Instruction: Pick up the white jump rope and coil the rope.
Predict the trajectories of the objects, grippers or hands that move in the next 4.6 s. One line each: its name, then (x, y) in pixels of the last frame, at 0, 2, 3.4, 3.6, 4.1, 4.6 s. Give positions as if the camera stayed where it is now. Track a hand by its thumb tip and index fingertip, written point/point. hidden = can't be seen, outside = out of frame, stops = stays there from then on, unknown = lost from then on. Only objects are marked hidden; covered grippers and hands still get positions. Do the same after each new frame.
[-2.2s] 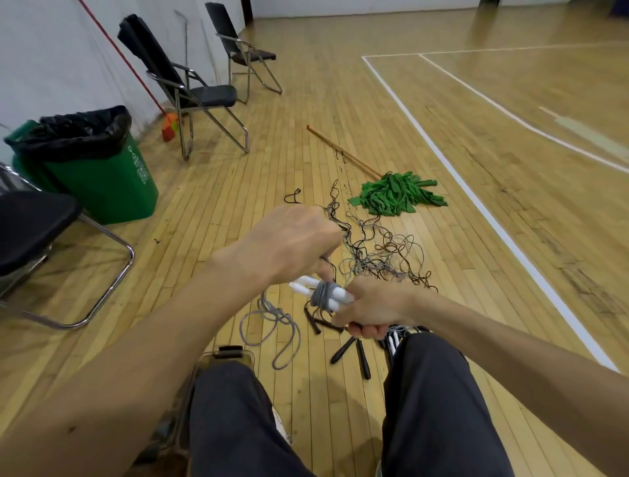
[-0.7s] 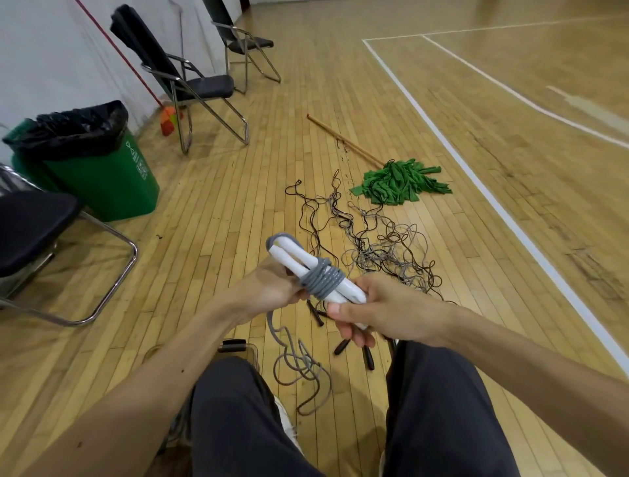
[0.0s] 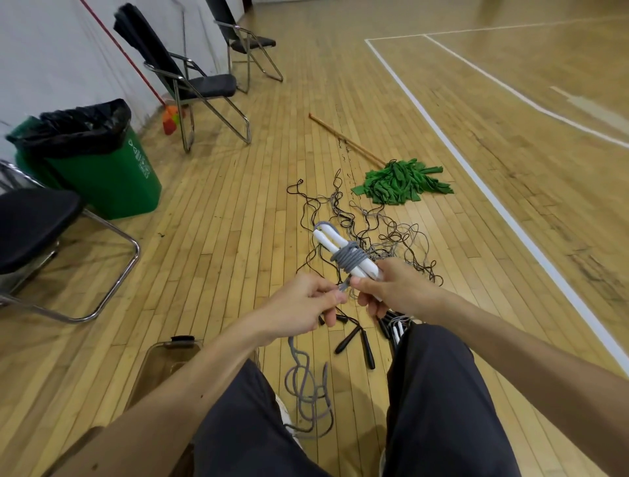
white-handled jump rope with gray cord: (349, 257) (324, 277) (335, 332) (331, 345) (324, 373) (333, 279)
left hand: (342, 291)/(347, 299) (314, 272)/(316, 284) (357, 316)/(324, 292) (353, 324)/(312, 282) (341, 318)/(298, 297) (326, 282)/(310, 318)
right hand: (350, 280)/(356, 288) (327, 315)/(339, 329) (362, 349)/(373, 351) (360, 362)/(373, 363) (343, 379)/(356, 374) (342, 313)/(355, 313)

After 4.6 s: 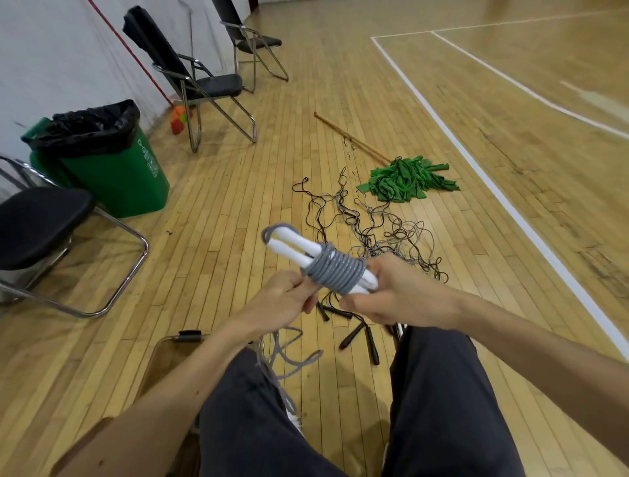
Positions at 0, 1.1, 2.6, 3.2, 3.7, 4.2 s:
white-handled jump rope with gray cord: (334, 269) (357, 276) (350, 245) (369, 238) (376, 267) (352, 344)
left hand: (328, 273)/(312, 307) (340, 288)/(322, 293) (349, 284)/(340, 296) (336, 297)/(326, 313) (338, 297)/(332, 303) (341, 277)/(336, 261)
right hand: (343, 302)/(355, 301) (370, 293)/(379, 291) (359, 289)/(378, 286) (374, 264)/(382, 265) (385, 286)/(395, 286) (375, 365)/(386, 357)

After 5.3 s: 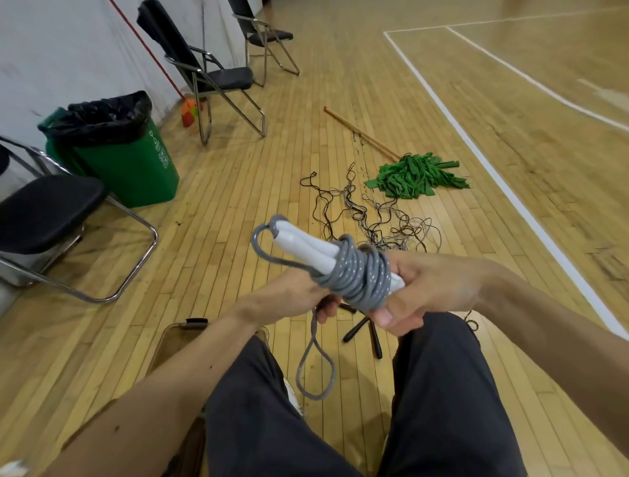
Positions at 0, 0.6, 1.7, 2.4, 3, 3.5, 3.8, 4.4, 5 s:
white-handled jump rope with gray cord: (356, 272) (372, 202) (386, 249) (349, 353) (331, 340) (356, 255) (368, 251) (355, 291) (341, 345)
left hand: (346, 285)/(339, 307) (356, 257)/(350, 289) (328, 268)/(324, 282) (353, 248)/(334, 248) (327, 265)/(315, 262) (345, 301)/(340, 314) (344, 294)/(339, 311) (330, 302)/(314, 311) (360, 308)/(343, 304)
right hand: (372, 325)/(367, 324) (366, 243)/(389, 238) (387, 269)/(397, 271) (369, 371)/(382, 366) (354, 362)/(371, 354) (360, 289)/(377, 292) (368, 281)/(378, 279) (362, 316)/(370, 313) (361, 370)/(373, 361)

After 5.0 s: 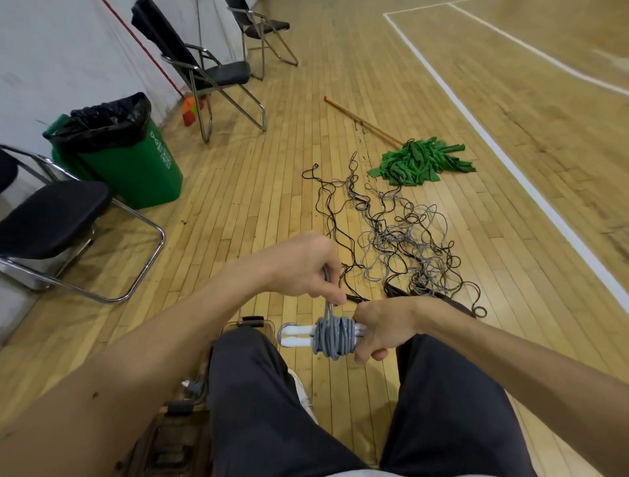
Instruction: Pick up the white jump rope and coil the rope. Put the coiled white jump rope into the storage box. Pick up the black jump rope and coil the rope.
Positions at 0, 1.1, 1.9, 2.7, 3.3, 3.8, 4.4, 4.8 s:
white-handled jump rope with gray cord: (333, 336) (302, 275) (158, 334) (195, 369) (199, 362) (199, 362) hidden hidden
black jump rope with dark cord: (354, 298) (354, 298) (354, 298) (354, 298) (354, 298) (354, 298) (335, 292) (331, 301)
left hand: (351, 299)/(333, 296) (290, 280)/(308, 274) (145, 333)/(169, 335) (197, 372)/(193, 379) (168, 331)/(172, 336) (311, 261)/(309, 265) (332, 285)/(326, 288) (327, 294)/(326, 298)
right hand: (356, 361)/(367, 351) (305, 312)/(316, 307) (162, 357)/(175, 348) (204, 366)/(202, 367) (200, 316)/(198, 319) (332, 268)/(332, 267) (345, 293)/(343, 288) (342, 304)/(342, 300)

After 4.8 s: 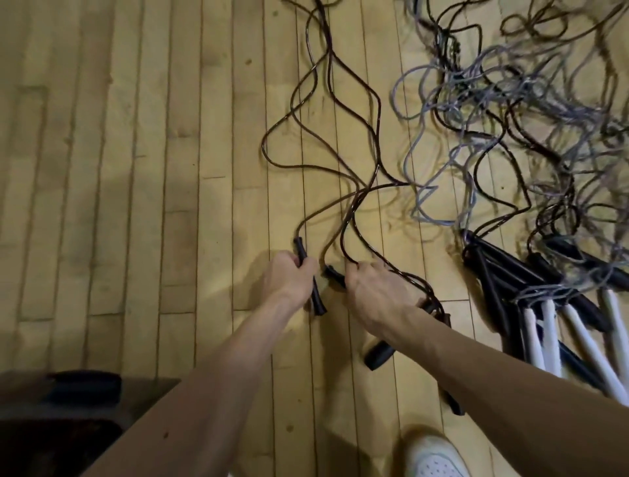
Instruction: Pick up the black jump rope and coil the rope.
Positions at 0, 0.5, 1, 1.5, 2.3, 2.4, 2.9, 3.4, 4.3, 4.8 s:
black jump rope with dark cord: (322, 276) (81, 164) hidden hidden hidden hidden hidden hidden hidden hidden
left hand: (310, 253)/(307, 263) outside/(18, 49) unknown
right hand: (351, 286)/(349, 270) (101, 118)/(100, 168) unknown

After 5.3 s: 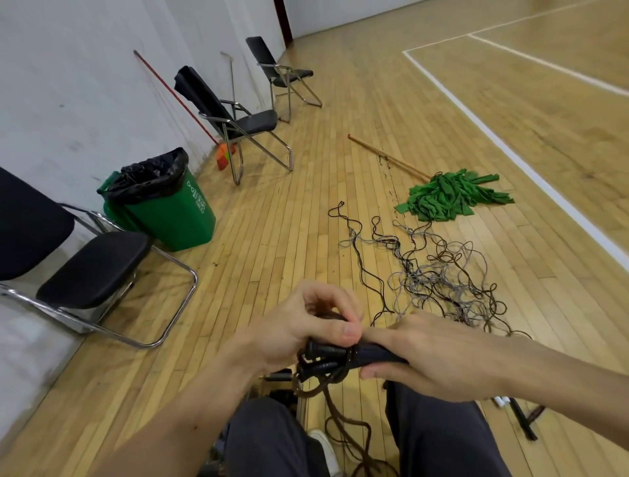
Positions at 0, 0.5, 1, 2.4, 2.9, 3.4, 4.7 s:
black jump rope with dark cord: (344, 356) (357, 291) (360, 280) (356, 391) (338, 357) (345, 298) (384, 283)
left hand: (374, 336)/(366, 334) (350, 283)/(369, 290) (364, 310)/(375, 291) (364, 353)/(355, 352) (367, 314)/(353, 343) (351, 298)/(372, 308) (361, 324)/(355, 349)
right hand: (357, 369)/(350, 350) (360, 303)/(345, 291) (363, 291)/(375, 288) (374, 396)/(380, 377) (353, 384)/(368, 382) (346, 327)/(364, 339) (389, 292)/(405, 304)

